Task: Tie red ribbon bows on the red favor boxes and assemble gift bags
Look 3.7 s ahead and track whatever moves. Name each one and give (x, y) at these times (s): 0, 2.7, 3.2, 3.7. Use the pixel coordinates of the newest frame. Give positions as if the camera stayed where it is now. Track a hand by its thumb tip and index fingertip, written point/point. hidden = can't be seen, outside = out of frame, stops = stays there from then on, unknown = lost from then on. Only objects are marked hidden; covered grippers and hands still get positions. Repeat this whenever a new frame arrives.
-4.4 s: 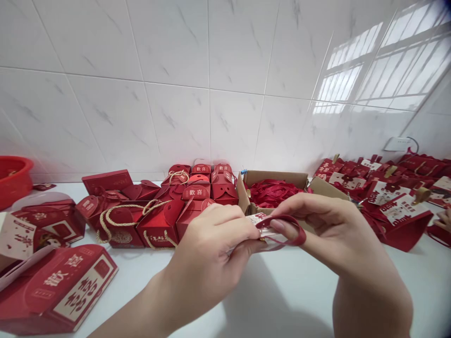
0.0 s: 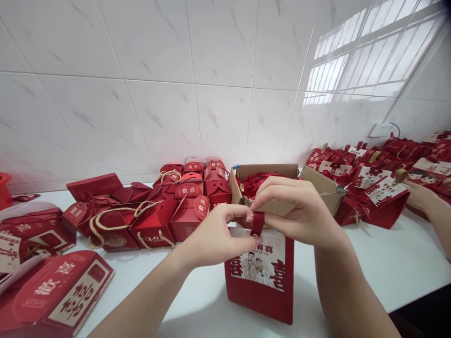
red gift bag with wedding couple picture: (260, 273) (411, 233) (343, 227) (343, 227)
red strap handle: (257, 223) (449, 204) outside hidden
right hand: (266, 213)/(257, 216) (440, 201)/(450, 193) (237, 248)/(225, 244) (235, 253)/(225, 248)

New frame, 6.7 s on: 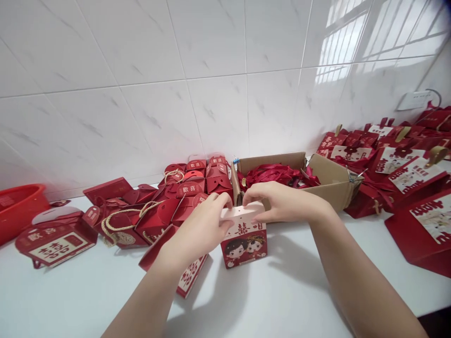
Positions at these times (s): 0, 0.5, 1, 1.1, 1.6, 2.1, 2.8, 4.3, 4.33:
red and cream gift bag with cartoon couple: (244, 237) (240, 241) (237, 244) (236, 244) (235, 248) (228, 251) (204, 263) stops
gold strap handle: hidden hidden hidden hidden (244, 165) (244, 220) (242, 295) (201, 236) (202, 236)
red strap handle with gold stud: hidden hidden hidden hidden hidden (242, 225) (250, 296) (212, 280) (212, 282)
left hand: (230, 219)/(231, 214) (230, 223)/(238, 231) (224, 229)/(235, 237) (225, 229)/(235, 237) (224, 227)/(232, 236) (223, 230)/(226, 223) (221, 244)/(229, 256) (198, 212)/(199, 216) (198, 212)/(200, 216)
right hand: (255, 219)/(248, 211) (252, 209)/(252, 218) (235, 171)/(238, 169) (238, 177)/(241, 175) (242, 156)/(244, 154) (244, 211)/(239, 207) (241, 275)/(236, 266) (216, 213)/(210, 205) (216, 213)/(211, 206)

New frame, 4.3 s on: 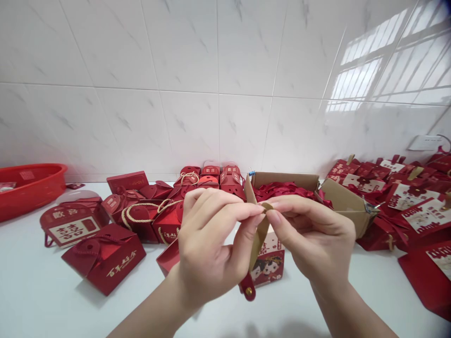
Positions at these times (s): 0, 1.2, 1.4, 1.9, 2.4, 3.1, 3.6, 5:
red and cream gift bag with cartoon couple: (266, 260) (266, 260) (266, 260) (266, 260) (266, 260) (266, 260) (261, 256) (256, 264)
gold strap handle: (260, 235) (261, 211) (260, 206) (257, 206) (252, 246) (279, 245) (294, 246) (284, 229)
red strap handle with gold stud: (247, 284) (253, 257) (246, 280) outside stops
left hand: (255, 213)/(262, 217) (264, 220)/(263, 223) (255, 216)/(263, 221) (251, 217)/(259, 221) (245, 211)/(249, 226) (259, 214)/(254, 225) (249, 242)/(264, 218) (254, 227)/(245, 236)
right hand: (267, 217)/(272, 209) (268, 219)/(272, 210) (265, 219)/(267, 210) (266, 217)/(258, 209) (260, 212)/(255, 213) (269, 221)/(270, 215) (287, 251)/(285, 253) (280, 223)/(277, 234)

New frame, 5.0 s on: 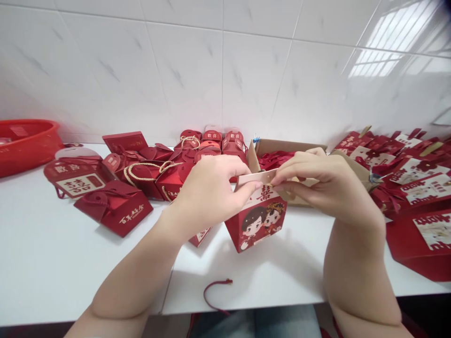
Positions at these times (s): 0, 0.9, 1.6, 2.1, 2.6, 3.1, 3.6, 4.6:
red and cream gift bag with cartoon couple: (256, 213) (255, 202) (255, 208) (253, 194) (251, 187) (271, 210) (272, 203) (268, 211)
gold strap handle: (285, 187) (276, 171) (276, 184) (277, 168) (269, 163) (298, 177) (301, 195) (301, 196)
left hand: (255, 184)/(245, 192) (252, 175)/(258, 182) (261, 187)/(261, 189) (254, 174)/(253, 179) (250, 164)/(238, 167) (260, 195)/(262, 200) (263, 197)/(267, 205) (261, 194)/(267, 201)
right hand: (282, 182)/(278, 191) (270, 175)/(274, 176) (268, 187)/(298, 195) (276, 179)/(279, 169) (283, 174)/(291, 174) (311, 157)/(294, 151) (294, 188)/(284, 183) (295, 191)/(284, 186)

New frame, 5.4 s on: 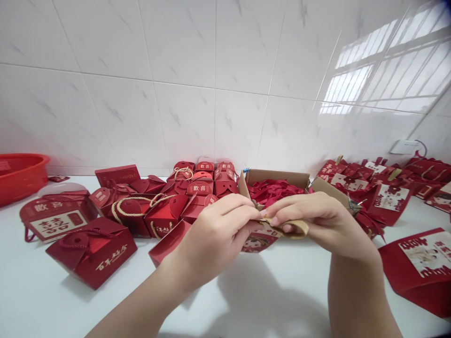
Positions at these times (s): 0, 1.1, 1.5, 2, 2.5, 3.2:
red and cream gift bag with cartoon couple: (259, 237) (256, 225) (262, 230) (263, 235) (253, 257) (271, 250)
gold strap handle: (290, 228) (288, 222) (290, 218) (290, 224) (287, 218) (294, 209)
left hand: (254, 218)/(263, 219) (254, 215)/(264, 218) (260, 218)/(271, 215) (261, 222)/(265, 224) (262, 228)/(260, 234) (259, 230)/(255, 227)
right hand: (284, 226)/(274, 231) (269, 221)/(271, 218) (268, 221)/(272, 215) (267, 224)/(272, 218) (270, 226)/(272, 223) (282, 219)/(287, 219)

